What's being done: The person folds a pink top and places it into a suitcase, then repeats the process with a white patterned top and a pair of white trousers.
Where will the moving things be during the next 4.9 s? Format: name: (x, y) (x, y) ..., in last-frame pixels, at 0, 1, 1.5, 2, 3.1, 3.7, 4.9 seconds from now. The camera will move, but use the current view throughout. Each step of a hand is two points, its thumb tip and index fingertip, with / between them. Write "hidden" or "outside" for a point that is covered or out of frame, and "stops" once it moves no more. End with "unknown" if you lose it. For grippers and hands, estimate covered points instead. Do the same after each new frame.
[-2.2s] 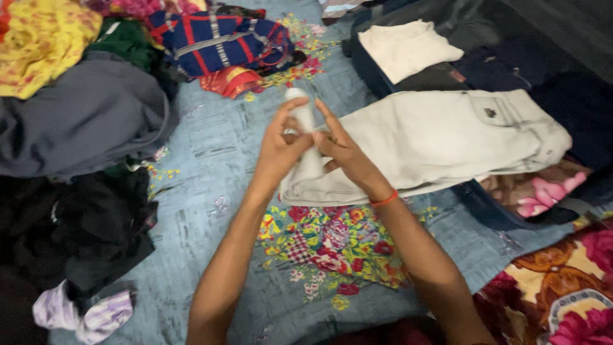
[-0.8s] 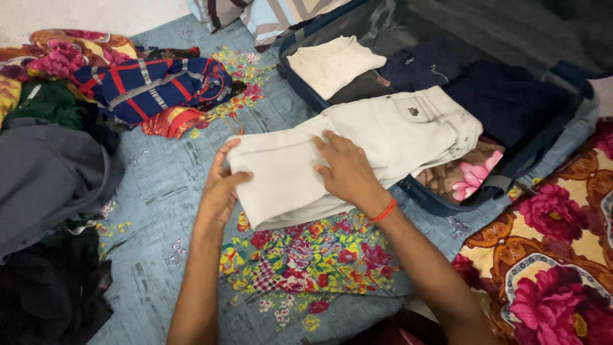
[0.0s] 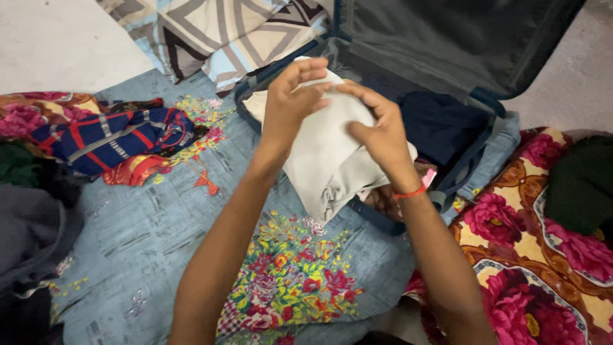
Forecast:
white trousers: (335, 153) (351, 150) (353, 153) (375, 106) (344, 63) (329, 65) (328, 71)
left hand: (320, 93)/(322, 66) (333, 161)/(341, 142) (317, 189)/(334, 153) (340, 113)/(343, 90) (320, 66)/(320, 61) (320, 82)/(299, 64) (310, 117)/(299, 103)
right hand: (350, 130)/(334, 91) (396, 144)/(389, 132) (402, 149)/(393, 143) (429, 100)/(401, 112) (367, 43)/(365, 30) (337, 66)/(337, 48) (331, 98)/(336, 92)

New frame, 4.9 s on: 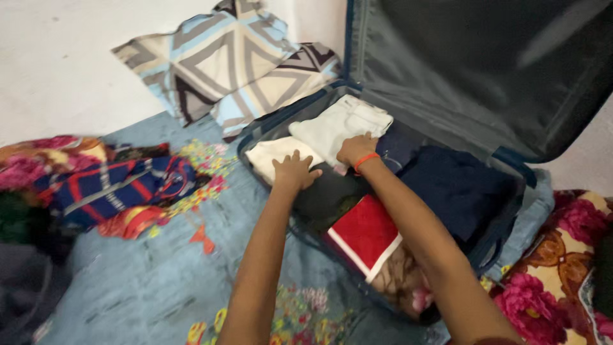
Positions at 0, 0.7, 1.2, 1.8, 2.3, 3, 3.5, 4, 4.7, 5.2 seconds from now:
white trousers: (340, 127) (338, 152) stops
left hand: (320, 174)/(309, 157) (175, 224)/(161, 208) (78, 281)/(64, 267) outside outside outside outside outside outside outside/(207, 336)
right hand: (343, 152)/(349, 145) (184, 237)/(180, 208) (91, 304)/(68, 278) outside outside outside outside outside (127, 342)/(120, 342) (202, 265)/(198, 260)

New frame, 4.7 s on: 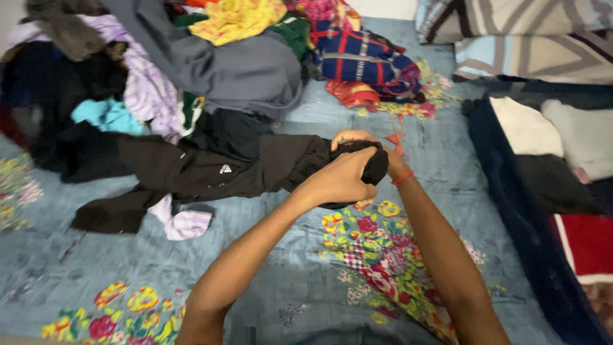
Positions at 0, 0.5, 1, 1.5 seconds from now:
black track pants with white logo: (239, 171) (295, 169) (333, 182) (344, 179)
left hand: (373, 189)/(373, 165) (387, 213)/(394, 191) (363, 154)/(341, 152) (367, 139)/(372, 134)
right hand: (344, 154)/(337, 152) (398, 147)/(395, 142) (398, 198)/(409, 187) (404, 221)/(397, 207)

